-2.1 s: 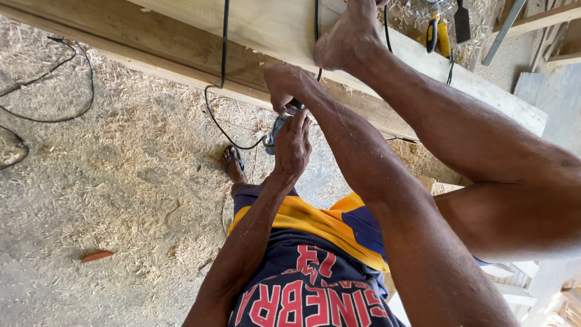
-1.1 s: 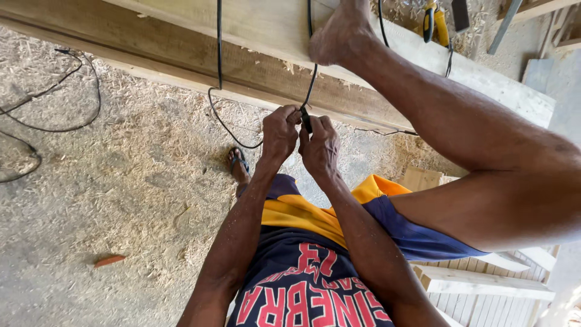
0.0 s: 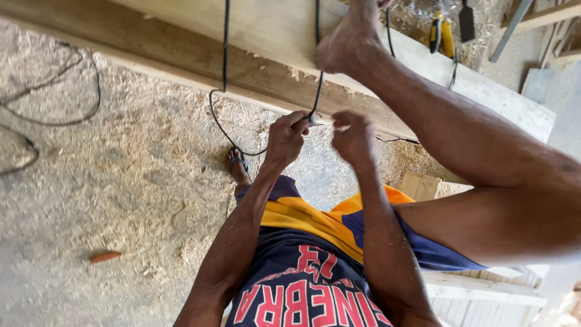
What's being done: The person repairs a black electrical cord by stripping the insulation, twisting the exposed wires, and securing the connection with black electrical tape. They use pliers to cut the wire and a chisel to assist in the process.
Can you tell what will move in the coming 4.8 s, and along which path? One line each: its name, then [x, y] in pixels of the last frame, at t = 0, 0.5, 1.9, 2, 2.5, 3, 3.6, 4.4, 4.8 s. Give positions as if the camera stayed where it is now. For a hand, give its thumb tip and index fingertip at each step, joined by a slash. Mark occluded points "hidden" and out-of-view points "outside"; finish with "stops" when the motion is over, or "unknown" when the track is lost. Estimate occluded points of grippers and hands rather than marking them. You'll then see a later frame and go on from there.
black electrical cord: [313, 109] [314, 108] [316, 104] [316, 107] [318, 108] [314, 112] [317, 109] [320, 82] [309, 113]
roll of black electrical tape: [313, 119] [325, 130] [302, 101] [306, 100] [328, 129] [323, 124] [318, 118] [295, 108] [302, 118]
left hand: [310, 116]/[314, 108] [309, 112]/[311, 105] [312, 115]/[318, 106] [314, 114]/[319, 106] [313, 115]/[314, 105] [315, 121]/[315, 109] [312, 117]/[315, 107] [313, 123]/[308, 121] [309, 121]/[305, 102]
right hand: [335, 120]/[325, 105] [317, 127]/[327, 132] [306, 116]/[306, 93] [308, 110]/[308, 97] [317, 129]/[326, 130] [300, 76]/[304, 84] [337, 101]/[335, 98] [292, 111]/[302, 115] [274, 103]/[287, 104]

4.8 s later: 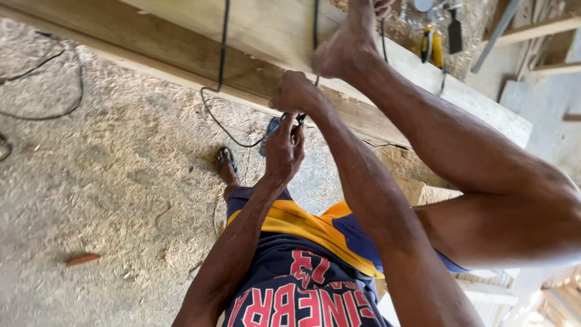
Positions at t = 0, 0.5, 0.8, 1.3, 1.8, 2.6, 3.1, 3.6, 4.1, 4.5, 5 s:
black electrical cord: [303, 116] [310, 114] [307, 110] [309, 115] [310, 113] [299, 113] [294, 104] [295, 97] [297, 86] [310, 93] [326, 92]
roll of black electrical tape: [297, 121] [306, 133] [303, 133] [307, 133] [312, 137] hidden hidden hidden [355, 64] stops
left hand: [304, 125]/[300, 106] [307, 116]/[307, 114] [302, 115]/[305, 116] [316, 117]/[307, 120] [316, 116]/[311, 119] [298, 110]/[305, 117] [290, 112]/[293, 105] [292, 110]/[294, 96] [300, 95]/[304, 99] [310, 101]/[307, 97] [322, 93]/[315, 103]
right hand: [268, 105]/[281, 106] [318, 113]/[312, 106] [303, 124]/[294, 112] [298, 135]/[303, 129] [304, 131]/[309, 131] [304, 120]/[301, 118] [296, 109]/[292, 110] [317, 98]/[308, 98] [348, 65]/[359, 56] [325, 112]/[325, 107] [342, 107]/[343, 98]

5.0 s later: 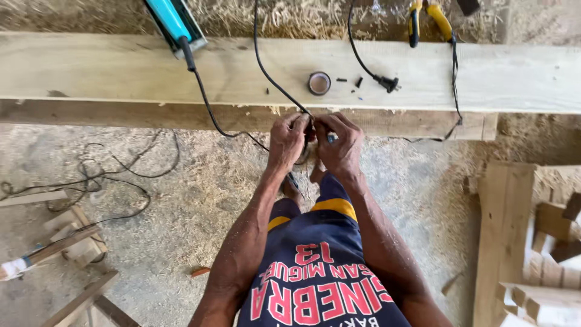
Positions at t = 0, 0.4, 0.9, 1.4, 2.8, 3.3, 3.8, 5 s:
black electrical cord: [309, 114] [307, 93] [315, 92] [326, 89] [294, 124] [314, 121] [329, 116] [332, 117]
chisel with white handle: [468, 6] [468, 6] [468, 6] [468, 6] outside [458, 7] [396, 72] [406, 65]
left hand: [308, 114]/[311, 123] [317, 95]/[312, 106] [324, 94]/[315, 112] [326, 106]/[325, 99] [305, 124]/[302, 120] [325, 121]/[321, 117] [336, 115]/[332, 111] [343, 114]/[337, 111]
right hand: [321, 124]/[318, 117] [329, 102]/[323, 100] [330, 101]/[324, 102] [343, 88]/[338, 92] outside outside [353, 87]/[342, 89] [362, 83]/[355, 84]

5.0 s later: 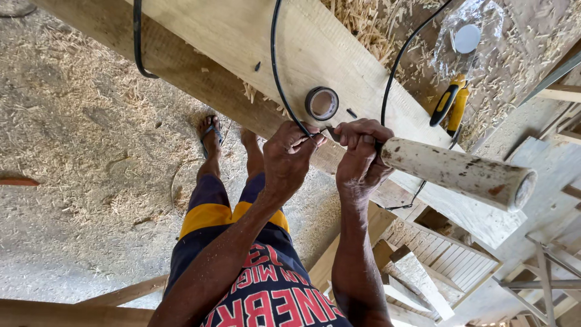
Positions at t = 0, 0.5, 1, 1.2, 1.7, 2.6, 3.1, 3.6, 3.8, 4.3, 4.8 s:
black electrical cord: [306, 133] [304, 131] [305, 119] [307, 115] [305, 118] [309, 127] [308, 110] [304, 108] [312, 117] [310, 121] [314, 122]
chisel with white handle: [431, 163] [415, 168] [401, 140] [395, 107] [425, 125] [423, 162] [428, 124] [435, 126] [454, 153] [434, 140] [434, 139]
left hand: [320, 138]/[315, 130] [315, 135]/[314, 128] [316, 125]/[311, 118] [319, 118]/[312, 110] [319, 120]/[310, 112] [321, 134]/[318, 127] [317, 120]/[315, 116] [319, 114]/[313, 110] [321, 121]/[315, 118] [319, 124]/[312, 122] [321, 126]/[314, 124]
right hand: [369, 133]/[361, 129] [354, 130]/[350, 129] [350, 118]/[341, 117] [351, 104]/[351, 98] [370, 108]/[361, 89] [364, 117]/[360, 108] [360, 97]/[355, 99] [368, 100]/[363, 104] [380, 108]/[372, 114] [363, 104]/[353, 113] [363, 106]/[353, 114]

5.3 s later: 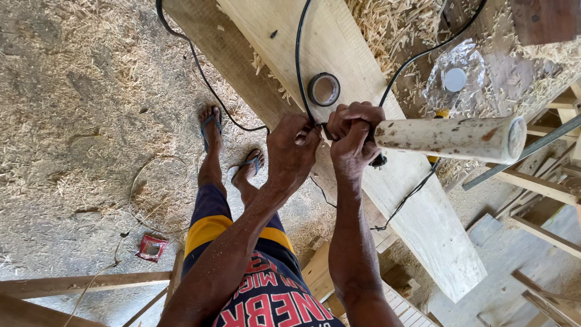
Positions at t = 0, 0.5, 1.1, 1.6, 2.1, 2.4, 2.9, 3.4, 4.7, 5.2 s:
black electrical cord: [312, 123] [312, 122] [322, 128] [327, 132] [330, 133] [331, 133] [331, 133] [331, 132] [317, 128] [301, 133]
chisel with white handle: [427, 136] [426, 129] [435, 127] [439, 118] [438, 135] [437, 148] [431, 174] [433, 175] [432, 152] [434, 165]
left hand: [318, 128]/[312, 124] [317, 127]/[317, 126] [316, 135]/[315, 132] [305, 143]/[314, 131] [307, 147]/[314, 135] [309, 147]/[317, 133] [321, 146]/[321, 140] [320, 146]/[320, 139] [320, 135]/[317, 138] [301, 143]/[302, 148]
right hand: [356, 112]/[349, 114] [356, 109]/[348, 111] [362, 109]/[350, 116] [364, 105]/[352, 111] [365, 115]/[354, 118] [369, 123]/[355, 124] [372, 134]/[360, 133] [370, 131]/[360, 131] [365, 125]/[349, 124] [362, 123]/[354, 120]

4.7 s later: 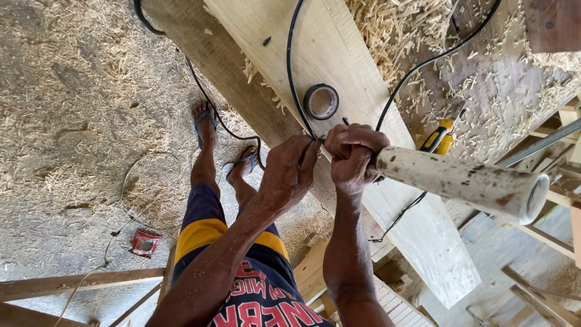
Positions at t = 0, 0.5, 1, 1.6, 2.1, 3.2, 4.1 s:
black electrical cord: [314, 137] [297, 141] [285, 144] [287, 148] [292, 149] [309, 141] [323, 147]
chisel with white handle: [436, 174] [437, 188] [389, 62] [401, 55] stops
left hand: [317, 145]/[313, 148] [297, 152]/[298, 156] [286, 158]/[292, 154] [282, 155]/[292, 151] [286, 153]/[291, 138] [314, 147]/[306, 149] [322, 160]/[324, 153]
right hand: [365, 140]/[347, 138] [361, 136]/[354, 134] [376, 112]/[390, 97] [297, 158]/[296, 147] [304, 158]/[300, 149] [325, 164]/[322, 156] [328, 163]/[313, 168]

